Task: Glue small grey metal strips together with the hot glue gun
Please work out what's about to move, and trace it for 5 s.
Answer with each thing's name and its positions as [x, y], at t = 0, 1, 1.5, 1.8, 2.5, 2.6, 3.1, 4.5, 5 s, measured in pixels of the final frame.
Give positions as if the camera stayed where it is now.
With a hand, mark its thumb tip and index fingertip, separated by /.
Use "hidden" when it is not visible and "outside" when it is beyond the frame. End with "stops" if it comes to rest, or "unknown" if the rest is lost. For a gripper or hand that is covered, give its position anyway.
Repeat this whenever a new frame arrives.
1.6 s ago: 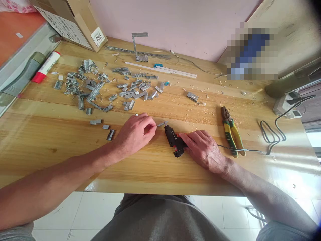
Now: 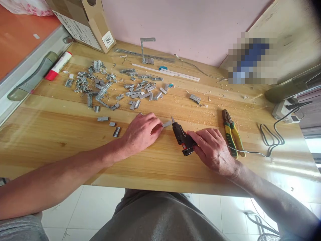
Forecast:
black hot glue gun: [183, 138] [180, 141] [176, 141] [178, 138] [181, 138] [181, 139] [178, 142] [179, 138] [179, 138]
right hand: [193, 143]/[185, 134] [191, 145]/[184, 137] [186, 146]/[179, 136] [189, 144]/[182, 135] [190, 144]/[185, 135] [191, 144]/[186, 135] [188, 146]/[181, 136] [189, 144]/[183, 134] [188, 144]/[182, 134]

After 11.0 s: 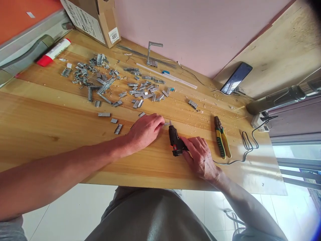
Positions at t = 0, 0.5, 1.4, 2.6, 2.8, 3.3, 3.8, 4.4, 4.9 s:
black hot glue gun: [176, 141] [176, 142] [178, 135] [182, 133] [187, 128] [187, 130] [185, 132] [182, 135] [180, 132]
right hand: [183, 149]/[179, 138] [182, 149]/[178, 138] [183, 143]/[179, 134] [185, 140]/[181, 136] [189, 136]/[188, 137] [189, 139]/[190, 142] [187, 141]/[184, 139] [184, 143]/[182, 140] [184, 141]/[182, 140]

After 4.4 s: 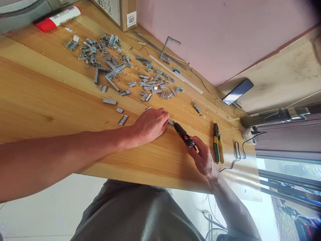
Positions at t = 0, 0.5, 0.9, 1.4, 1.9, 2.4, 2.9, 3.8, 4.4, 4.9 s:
black hot glue gun: [185, 137] [184, 133] [195, 139] [190, 131] [197, 135] [189, 134] [186, 136] [183, 136] stops
right hand: [187, 144]/[183, 141] [187, 143]/[184, 141] [198, 147]/[193, 149] [194, 137]/[190, 141] [199, 143]/[195, 144] [192, 142]/[188, 142] [189, 145]/[185, 139] [187, 145]/[184, 138] stops

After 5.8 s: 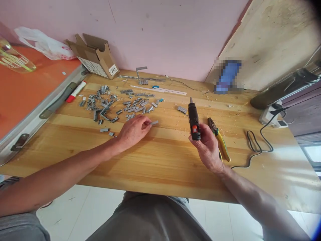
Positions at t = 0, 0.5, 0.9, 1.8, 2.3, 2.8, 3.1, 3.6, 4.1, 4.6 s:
black hot glue gun: [194, 121] [187, 130] [188, 134] [173, 147] [180, 157] [175, 149] [170, 148] [166, 144] [167, 144] [162, 147]
small grey metal strip: hidden [127, 136] [127, 136] [147, 138] [153, 135] [151, 135] [152, 135] [150, 134] [148, 133] [149, 136]
left hand: [151, 125]/[151, 125] [128, 112]/[130, 113] [123, 138]/[119, 138] [142, 137]/[140, 144] [147, 132]/[146, 136] [150, 138]/[151, 137] [149, 137]/[150, 136] [148, 136]/[150, 135] [144, 134]/[145, 136] [147, 138]/[148, 140]
right hand: [190, 137]/[191, 126] [187, 145]/[187, 133] [183, 145]/[186, 138] [170, 159]/[171, 149] [181, 169]/[179, 157] [181, 159]/[176, 147] [179, 153]/[171, 143] [176, 148]/[168, 139] [176, 149]/[168, 140] [172, 152]/[165, 143]

